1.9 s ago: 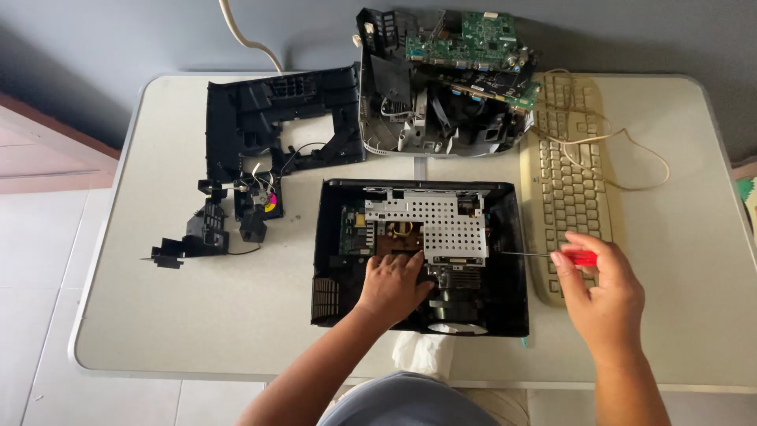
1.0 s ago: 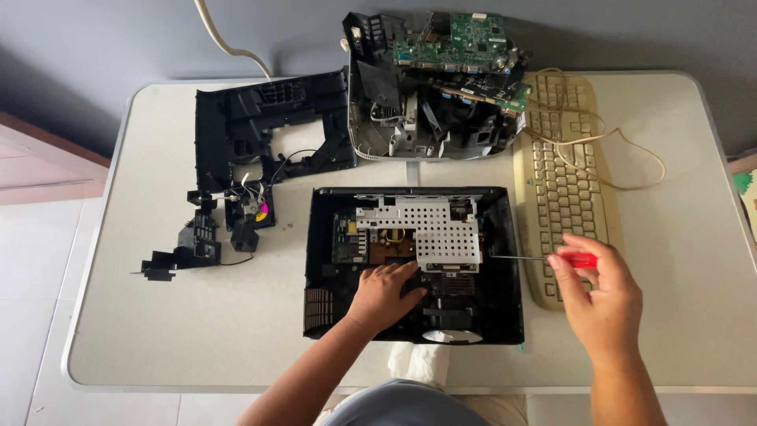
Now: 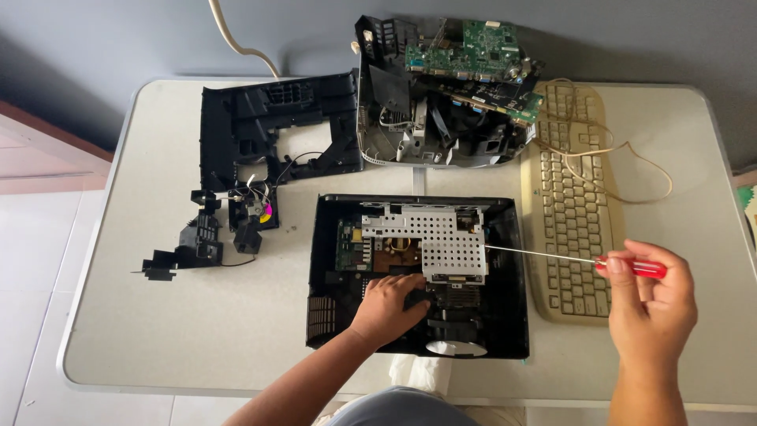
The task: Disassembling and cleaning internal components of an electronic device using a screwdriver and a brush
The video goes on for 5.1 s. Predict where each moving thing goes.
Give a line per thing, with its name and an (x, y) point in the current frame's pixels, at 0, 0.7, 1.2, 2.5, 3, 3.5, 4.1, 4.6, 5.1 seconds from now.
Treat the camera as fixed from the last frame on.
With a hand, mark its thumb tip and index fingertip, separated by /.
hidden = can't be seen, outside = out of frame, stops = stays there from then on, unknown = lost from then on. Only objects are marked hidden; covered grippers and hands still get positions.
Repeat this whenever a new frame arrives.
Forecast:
red-handled screwdriver: (587, 262) (587, 244) (553, 206) (538, 200) (532, 196) (529, 199) (526, 209) stops
left hand: (423, 305)/(421, 281) (420, 300)/(422, 277) (420, 295)/(420, 274) (421, 292)/(420, 273) (422, 292)/(421, 275) (422, 292)/(420, 276) (395, 300)/(391, 265) (401, 310)/(390, 268) (401, 307)/(389, 266)
right hand: (613, 264)/(635, 248) (612, 247)/(633, 230) (558, 213)/(573, 192) (542, 207)/(555, 183) (544, 199)/(553, 165) (551, 204)/(552, 185) (541, 216)/(546, 192) (540, 211)/(541, 196) (533, 211)/(537, 193)

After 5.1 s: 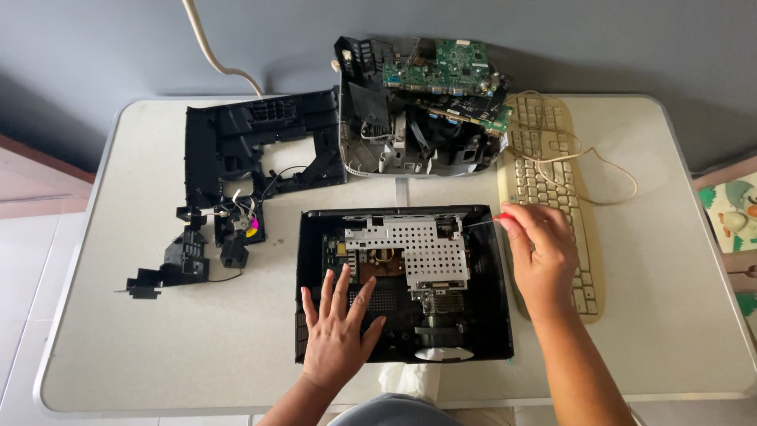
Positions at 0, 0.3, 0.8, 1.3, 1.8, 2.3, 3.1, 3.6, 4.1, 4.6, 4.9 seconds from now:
left hand: (383, 321)/(369, 280) (319, 264)/(286, 237) (302, 251)/(298, 243) stops
right hand: (503, 221)/(506, 204) (513, 217)/(504, 201) (517, 214)/(506, 199) (507, 212)/(506, 195) (511, 212)/(508, 200) (520, 219)/(522, 200) (512, 213)/(511, 199) stops

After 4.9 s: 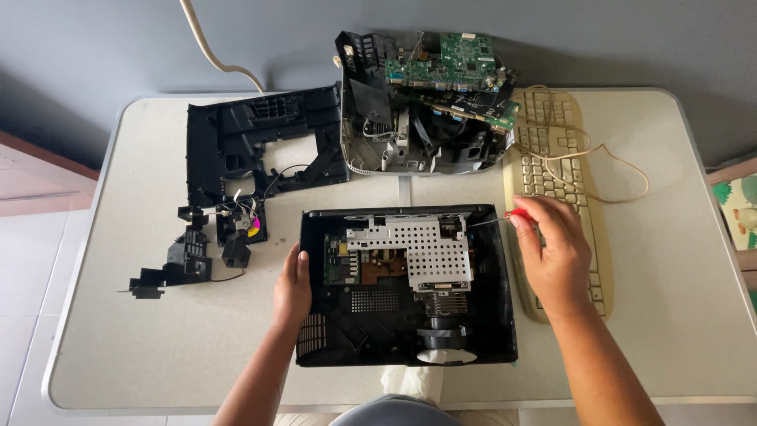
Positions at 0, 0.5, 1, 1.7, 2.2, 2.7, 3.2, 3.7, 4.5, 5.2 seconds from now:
red-handled screwdriver: (503, 218) (500, 224) (511, 212) (508, 208) (508, 209) (508, 209) (506, 209) (493, 206) (490, 217) (491, 215)
right hand: (515, 213)/(516, 196) (513, 225)/(506, 208) (527, 218)/(527, 194) (525, 214)/(524, 190) (526, 214)/(526, 190) (525, 214)/(526, 190) (519, 220)/(534, 196) (508, 211)/(507, 193) (497, 216)/(502, 205) (498, 210)/(494, 200)

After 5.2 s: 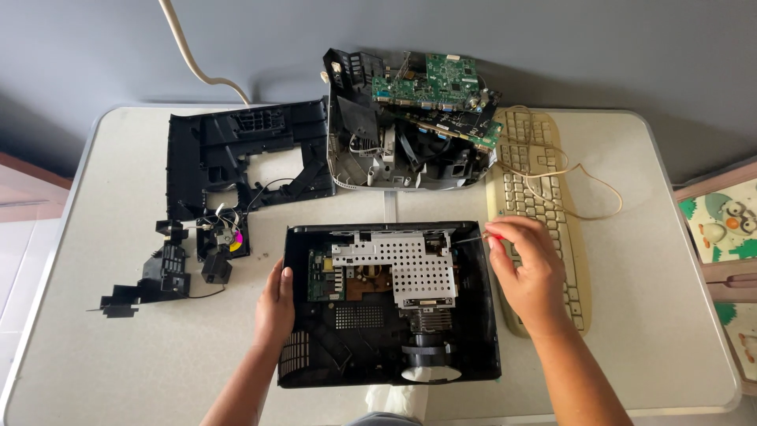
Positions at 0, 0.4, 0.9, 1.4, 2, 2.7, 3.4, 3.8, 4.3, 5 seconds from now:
red-handled screwdriver: (481, 238) (480, 240) (490, 238) (488, 241) (488, 241) (497, 239) (493, 243) (486, 240) (484, 239) (480, 243)
right hand: (488, 233)/(484, 224) (483, 238)/(486, 226) (503, 239)/(502, 216) (501, 245)/(500, 217) (502, 244)/(502, 216) (506, 240)/(513, 227) (497, 244)/(503, 230) (492, 240)/(493, 220) (492, 240)/(484, 225) (485, 246)/(479, 230)

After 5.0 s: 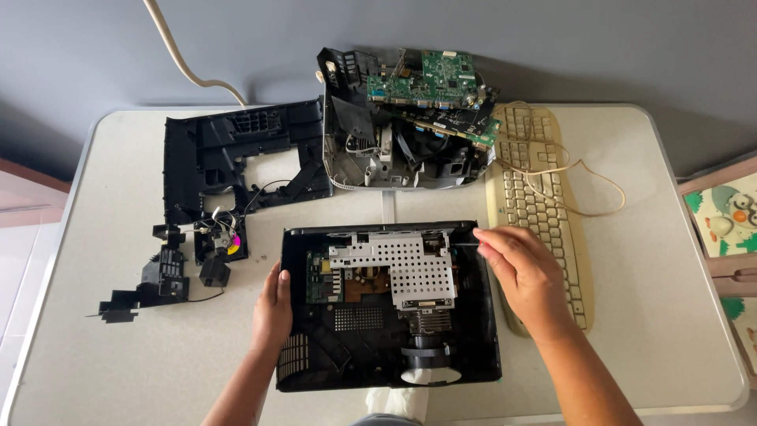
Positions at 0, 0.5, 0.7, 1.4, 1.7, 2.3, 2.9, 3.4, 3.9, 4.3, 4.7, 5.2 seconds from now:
left hand: (287, 269)/(282, 262) (285, 268)/(282, 261) (286, 268)/(282, 261) (285, 268)/(281, 262) (285, 269)/(280, 260) (282, 278)/(281, 268) (286, 267)/(281, 260) (446, 243)/(458, 219) (477, 254)/(478, 236) stops
right hand: (481, 247)/(475, 230) (484, 248)/(482, 227) (491, 253)/(491, 234) (493, 251)/(494, 233) (491, 253)/(492, 236) (493, 258)/(501, 236) (488, 246)/(482, 228) (485, 249)/(471, 227) (477, 253)/(488, 238) (480, 256)/(481, 223) (492, 246)/(484, 235) (484, 250)/(481, 233)

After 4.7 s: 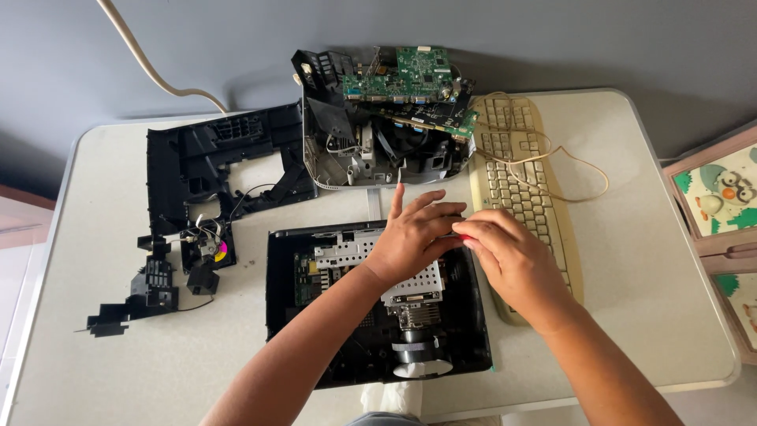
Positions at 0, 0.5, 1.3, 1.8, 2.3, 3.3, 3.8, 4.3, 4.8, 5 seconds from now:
red-handled screwdriver: (459, 237) (456, 238) (497, 239) (533, 272) (524, 277) (528, 277) (520, 274) (504, 278) stops
left hand: (463, 243)/(460, 224) (460, 245)/(457, 228) (445, 228)/(444, 230) (450, 249)/(446, 251) (439, 248)/(439, 245) (445, 245)/(439, 246) (449, 229)/(443, 230) (432, 244)/(432, 246) stops
right hand: (466, 239)/(457, 228) (460, 243)/(456, 227) (509, 246)/(517, 226) (554, 289)/(570, 272) (540, 296)/(553, 278) (542, 294)/(556, 279) (540, 292)/(553, 278) (516, 296)/(530, 283) stops

